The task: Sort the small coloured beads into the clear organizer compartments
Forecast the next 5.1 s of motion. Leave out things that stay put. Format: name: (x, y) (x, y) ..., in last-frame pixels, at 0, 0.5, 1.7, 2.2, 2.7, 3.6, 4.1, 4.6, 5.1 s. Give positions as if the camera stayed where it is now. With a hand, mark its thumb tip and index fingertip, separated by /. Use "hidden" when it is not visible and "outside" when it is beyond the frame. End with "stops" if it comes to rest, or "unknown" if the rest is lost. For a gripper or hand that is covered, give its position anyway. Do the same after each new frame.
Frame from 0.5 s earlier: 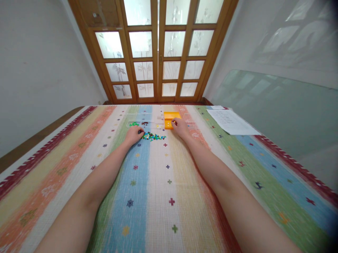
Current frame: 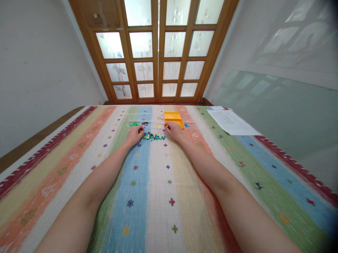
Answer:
small green bead: hidden hidden hidden (143, 133) (140, 127) (133, 123) hidden hidden hidden
left hand: (143, 132)/(144, 132) (139, 128)/(142, 128) (141, 129)/(143, 122) (143, 134)/(144, 133) (140, 129)/(140, 129) (134, 126)/(134, 122) (135, 126)/(136, 123) (136, 127)/(138, 124) (140, 129)/(143, 127)
right hand: (166, 127)/(165, 127) (165, 128)/(164, 128) (165, 128)/(163, 128) (164, 128)/(163, 128) (164, 128)/(163, 128) (148, 139)/(147, 136) (147, 142)/(145, 139) (148, 141)/(147, 142) (162, 125)/(160, 126)

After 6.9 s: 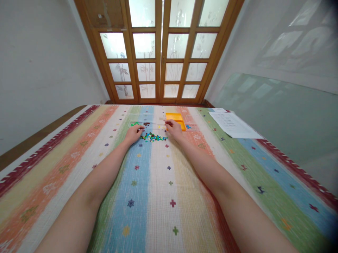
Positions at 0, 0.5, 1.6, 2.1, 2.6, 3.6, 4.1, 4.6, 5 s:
small green bead: hidden hidden hidden hidden hidden hidden (142, 135) (137, 128) (132, 123)
left hand: (142, 130)/(145, 129) (142, 130)/(145, 129) (145, 133)/(147, 134) (141, 128)/(143, 125) (144, 130)/(145, 123) (141, 136)/(142, 135) (142, 138)/(143, 139) (138, 129)/(137, 128) (132, 124)/(132, 122)
right hand: (167, 125)/(165, 123) (168, 125)/(165, 124) (161, 132)/(157, 132) stops

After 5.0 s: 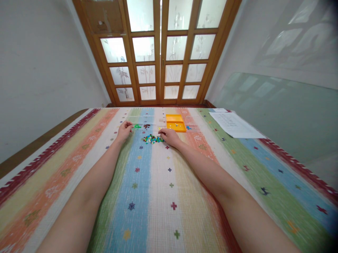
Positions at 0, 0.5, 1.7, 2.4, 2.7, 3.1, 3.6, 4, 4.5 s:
left hand: (133, 127)/(132, 125) (134, 127)/(132, 125) (137, 127)/(136, 124) (139, 130)/(140, 126) (143, 133)/(146, 129) (145, 133)/(148, 130) stops
right hand: (162, 135)/(158, 134) (155, 137)/(153, 137) (148, 146)/(145, 141) (154, 136)/(153, 137) (165, 128)/(163, 127) (165, 128)/(162, 124) (150, 145)/(149, 144) (150, 143)/(150, 143) (173, 124)/(172, 125)

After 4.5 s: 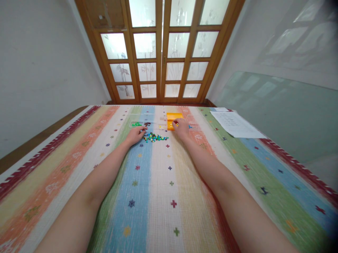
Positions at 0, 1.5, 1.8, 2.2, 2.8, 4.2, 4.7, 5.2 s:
left hand: (145, 132)/(148, 130) (146, 142)/(147, 141) (147, 141)/(148, 141) (147, 140)/(147, 140) (146, 140)/(149, 140) (134, 126)/(134, 122) (137, 126)/(139, 124) (140, 128)/(142, 127)
right hand: (174, 123)/(173, 124) (170, 125)/(169, 126) (170, 125)/(169, 126) (170, 125)/(169, 126) (170, 126)/(169, 127) (164, 128)/(163, 129) (149, 144)/(145, 139) (150, 141)/(147, 141)

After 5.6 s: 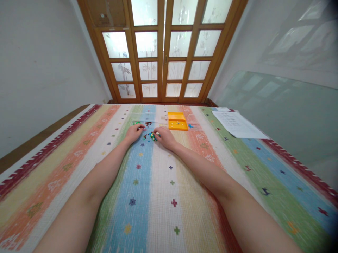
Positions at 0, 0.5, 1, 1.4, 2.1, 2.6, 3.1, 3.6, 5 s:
small blue bead: hidden hidden hidden hidden hidden (173, 124) (190, 118) (193, 120) hidden
left hand: (143, 129)/(146, 128) (149, 135)/(151, 135) stops
right hand: (155, 134)/(154, 135) (168, 126)/(165, 124) (156, 135)/(153, 134) (150, 144)/(150, 144) (153, 143)/(152, 143) (174, 124)/(174, 124) (191, 120)/(189, 117) (195, 122)/(192, 121) (178, 124)/(177, 126)

